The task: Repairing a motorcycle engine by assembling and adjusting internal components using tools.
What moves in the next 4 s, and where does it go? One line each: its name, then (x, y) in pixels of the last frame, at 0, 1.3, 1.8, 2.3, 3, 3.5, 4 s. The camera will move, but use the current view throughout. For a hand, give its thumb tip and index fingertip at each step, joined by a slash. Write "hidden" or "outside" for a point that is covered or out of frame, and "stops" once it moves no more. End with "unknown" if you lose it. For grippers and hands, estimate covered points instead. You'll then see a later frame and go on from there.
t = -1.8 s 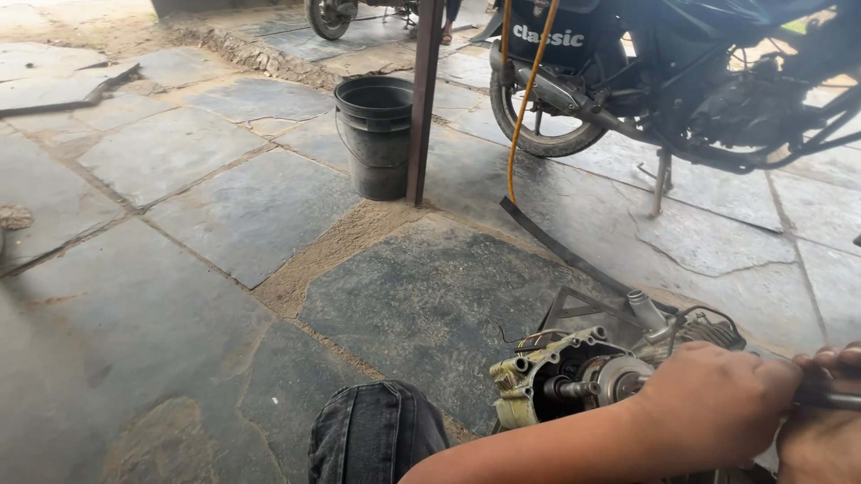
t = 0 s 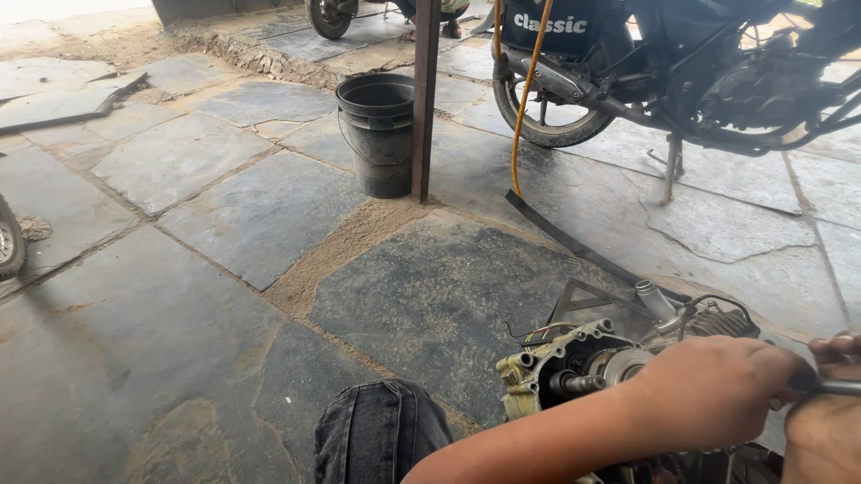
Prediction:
long steel wrench bar: (831, 386) (852, 376) (794, 342) (791, 341) (804, 355) (800, 353) (794, 345)
left hand: (774, 403)/(797, 379) (745, 378)/(767, 352) (727, 338)/(733, 323) (707, 333)/(724, 323) (702, 346)/(724, 336) (703, 348)/(730, 335) (708, 350)/(729, 339)
right hand: outside/(854, 364) outside unknown

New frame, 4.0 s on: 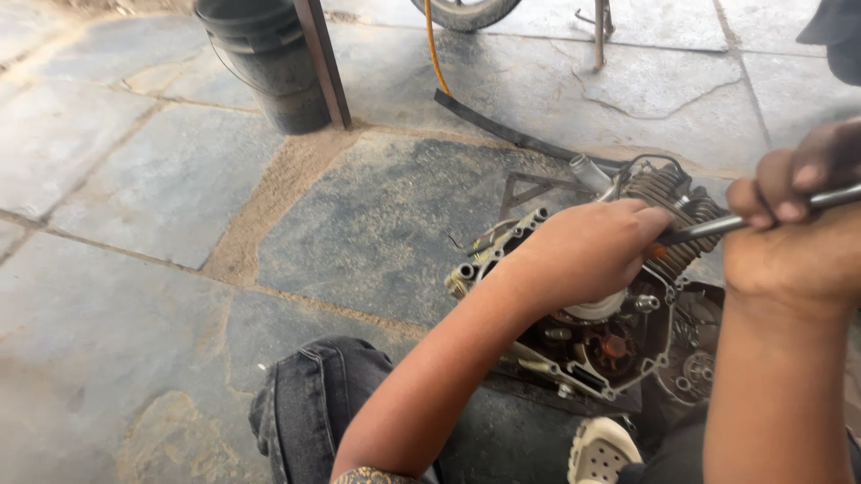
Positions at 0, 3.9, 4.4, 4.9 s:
long steel wrench bar: (727, 223) hidden (703, 240) (671, 220)
left hand: (643, 249)/(662, 231) (684, 254)/(706, 238) (682, 266)/(697, 247) (645, 263)/(636, 245)

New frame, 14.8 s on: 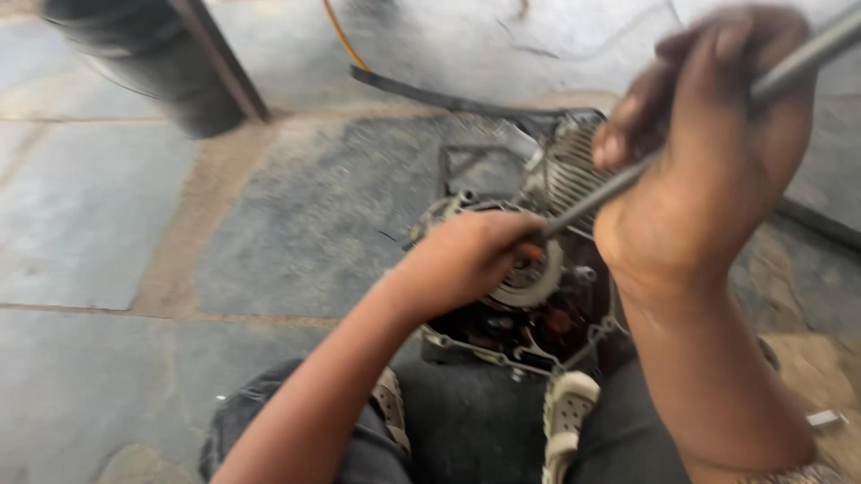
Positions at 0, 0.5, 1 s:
long steel wrench bar: (626, 179) (598, 192) (609, 214)
left hand: (530, 252)/(545, 232) (520, 264)/(533, 242) (508, 256)/(526, 238)

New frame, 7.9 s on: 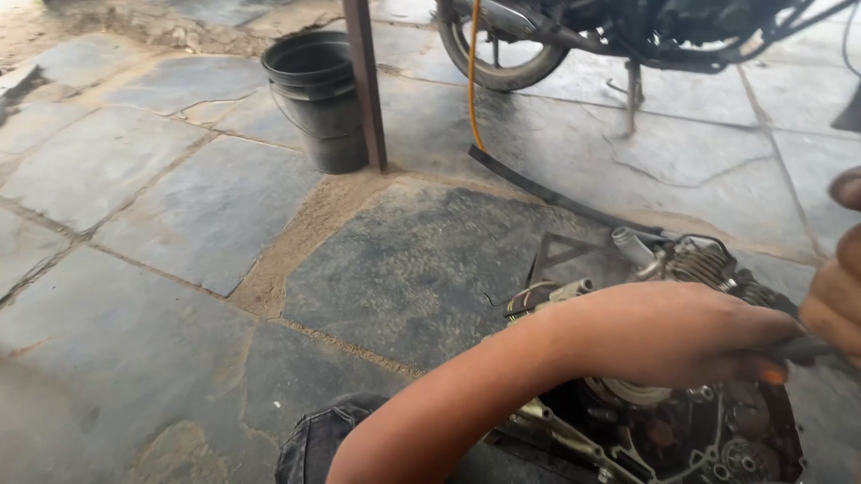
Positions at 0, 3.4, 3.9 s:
long steel wrench bar: (810, 347) (791, 370) hidden
left hand: (777, 387)/(779, 357) (777, 400)/(792, 367) (730, 373)/(742, 345)
right hand: outside/(822, 235) outside unknown

